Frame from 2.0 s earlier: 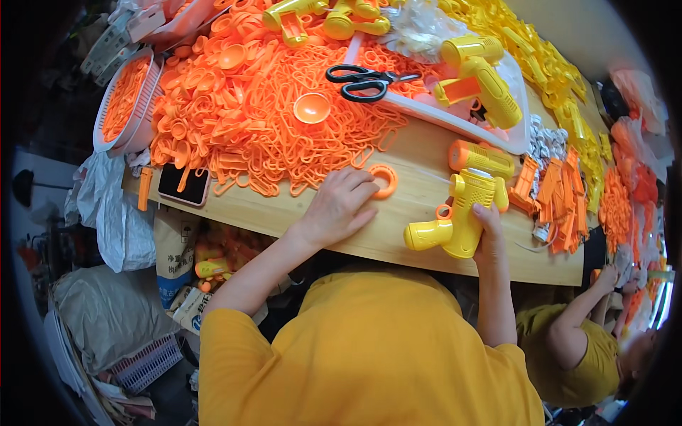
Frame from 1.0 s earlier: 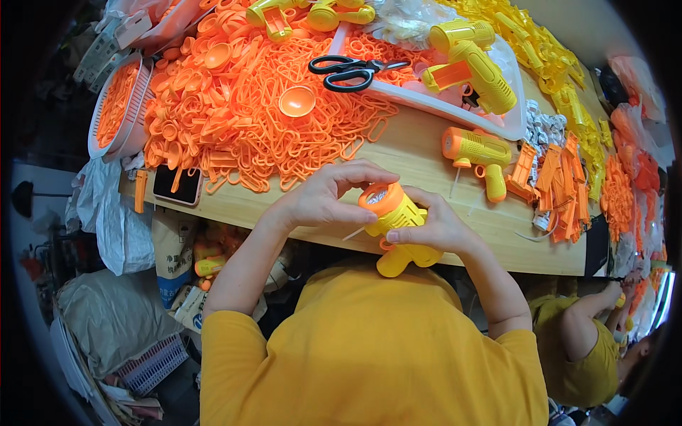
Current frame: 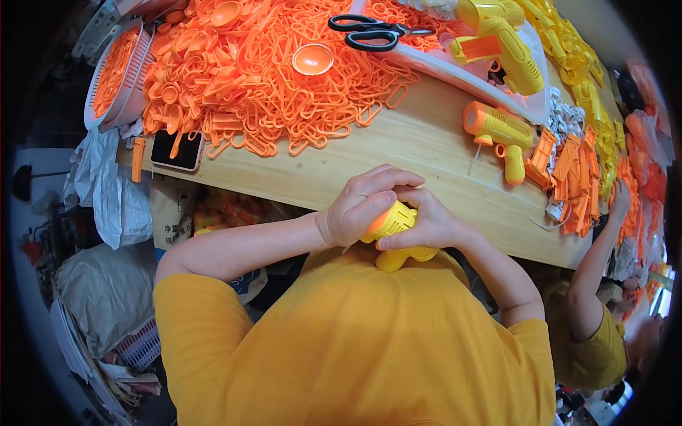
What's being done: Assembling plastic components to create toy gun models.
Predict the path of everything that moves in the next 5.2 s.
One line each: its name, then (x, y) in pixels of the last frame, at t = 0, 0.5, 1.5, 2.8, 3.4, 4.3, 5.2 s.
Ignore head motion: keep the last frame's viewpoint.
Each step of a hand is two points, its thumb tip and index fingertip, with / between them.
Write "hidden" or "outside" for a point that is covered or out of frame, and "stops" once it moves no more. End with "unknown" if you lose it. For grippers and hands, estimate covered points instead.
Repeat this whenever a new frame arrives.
yellow toy gun body: (401, 232) (398, 178) (389, 175) (365, 199) (396, 184) (405, 173) (400, 204)
orange muzzle ring: (376, 223) (367, 122) hidden hidden hidden (403, 214) (400, 247)
orange dome cap: (312, 59) (312, 59) hidden hidden (387, 166) (417, 134) (402, 152)
small orange grip cap: hidden hidden hidden hidden hidden (340, 135) (359, 132)
left hand: (390, 198)/(415, 183) (366, 106)/(389, 123) (414, 108)/(384, 126) (406, 153)/(387, 157) (400, 99)/(398, 98) (348, 88)/(338, 110) (362, 125)/(364, 139)
right hand: (383, 245)/(375, 207) (416, 193)/(425, 130) (353, 185)/(374, 138) (348, 201)/(359, 167) (364, 183)/(388, 139) (395, 157)/(407, 126) (401, 165)/(380, 161)

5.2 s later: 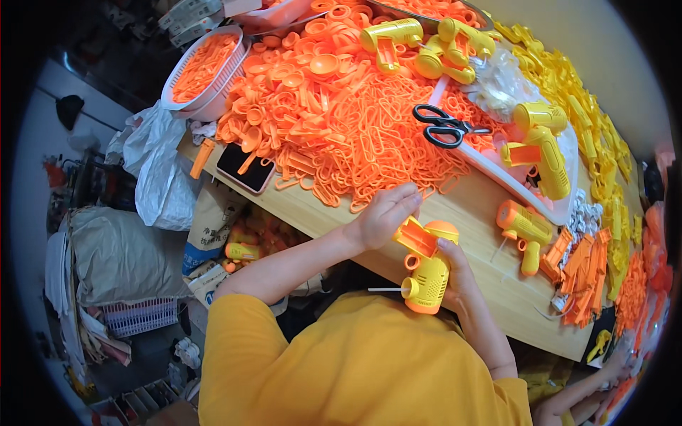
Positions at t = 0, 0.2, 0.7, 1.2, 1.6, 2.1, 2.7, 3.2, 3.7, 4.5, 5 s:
yellow toy gun body: (429, 272) (441, 259) (451, 258) (474, 246) (454, 253) (421, 268) (423, 265) (437, 246) (456, 245) (492, 237) (488, 236)
orange muzzle ring: (421, 307) (430, 296) (437, 293) (458, 277) (451, 293) (441, 297) (439, 294) (448, 289) (455, 287) (473, 273) (466, 267)
orange dome cap: (442, 229) (459, 220) (468, 226) (494, 216) (459, 214) hidden hidden (428, 207) (456, 205) (512, 202) (515, 202)
small orange grip cap: (412, 204) (414, 204) (434, 203) (456, 191) (409, 221) (371, 253) (377, 240) (383, 228) (409, 215) (467, 178) (474, 173)
orange sight strip: hidden hidden hidden (403, 190) (420, 198) (443, 250) (436, 244) (455, 231) (476, 231) hidden hidden
small orange collar ring: hidden hidden hidden hidden hidden hidden hidden hidden hidden (403, 201) (434, 222)
left hand: (418, 200)/(415, 212) (376, 141)/(378, 137) (299, 99)/(304, 91) (408, 198)/(414, 182) (430, 202)/(434, 192) (443, 253)/(444, 249) (435, 228)/(446, 218) (368, 156)/(366, 147) (277, 109)/(274, 102) (396, 191)/(399, 195) (430, 220)/(427, 208)
right hand: (439, 240)/(421, 232) (462, 225)/(439, 221) (481, 226)/(450, 224) (500, 243)/(478, 224) (485, 241)/(447, 232) (453, 228)/(411, 238) (440, 241)/(422, 229) (465, 230)/(431, 222) (484, 236)/(450, 227) (515, 236)/(488, 218) (510, 235)/(486, 211)

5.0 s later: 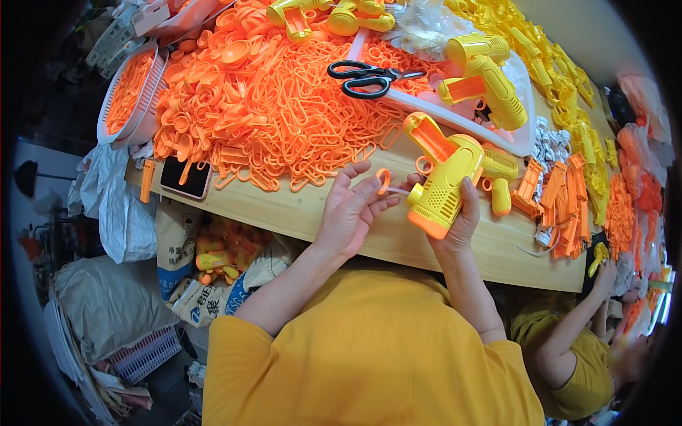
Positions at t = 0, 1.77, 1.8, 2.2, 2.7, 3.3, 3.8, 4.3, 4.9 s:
yellow toy gun body: (445, 183) (447, 174) (446, 174) (393, 213) (390, 200) (394, 206) stops
orange muzzle ring: (427, 223) (415, 210) (414, 211) (350, 211) (353, 195) (351, 201) stops
orange dome cap: (468, 141) (479, 139) (478, 139) (439, 213) (427, 195) (429, 202) stops
small orange grip cap: (412, 119) (426, 110) (425, 111) (423, 179) (415, 252) stops
orange sight strip: hidden hidden hidden (406, 198) (395, 178) stops
small orange collar ring: (383, 181) (409, 180) (408, 180) (387, 198) (364, 217) stops
left hand: (375, 181)/(372, 168) (436, 228)/(408, 170) (434, 227)/(407, 169) (351, 183)/(379, 211) (326, 149)/(324, 128) (321, 149)/(319, 131) (323, 143)/(322, 134) (319, 144)/(319, 133) (324, 149)/(321, 136)
right hand: (469, 177)/(438, 157) (459, 172)/(437, 157) (459, 174)/(438, 158) (407, 219)/(417, 188) (413, 183)/(425, 171) (444, 26)/(445, 25) (398, 7)/(405, 4) (420, 19)/(420, 16) (426, 24)/(427, 21)

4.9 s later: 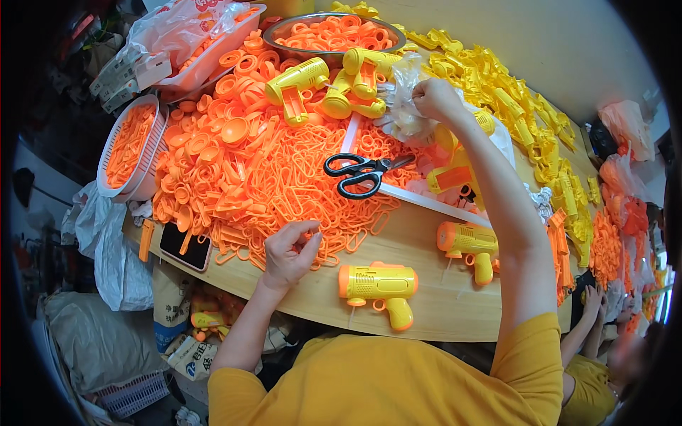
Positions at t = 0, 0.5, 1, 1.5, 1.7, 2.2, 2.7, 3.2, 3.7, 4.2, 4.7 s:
orange oval frame: (315, 230) (302, 223) (320, 216) (366, 255) (371, 256) (376, 268) (386, 265) (387, 267) (386, 269) (389, 276) (386, 278)
clear oval label plate: hidden (436, 89) (398, 201) (394, 252) (392, 259) (394, 265) (388, 265) (387, 267) (386, 270) (390, 276) (387, 278)
left hand: (319, 236)/(316, 224) (308, 227)/(299, 212) (319, 222)/(321, 212) (357, 255)/(360, 246) (360, 263)/(362, 250) (362, 268)/(370, 254) stops
right hand: (415, 101)/(416, 97) (439, 85)/(436, 81) (416, 192)/(413, 186) (410, 250)/(410, 242) (409, 254)/(409, 247) (409, 260)/(408, 251) (406, 265)/(404, 253) (405, 270)/(399, 255) (407, 271)/(401, 257) (398, 291)/(412, 286) (412, 283)/(428, 257)

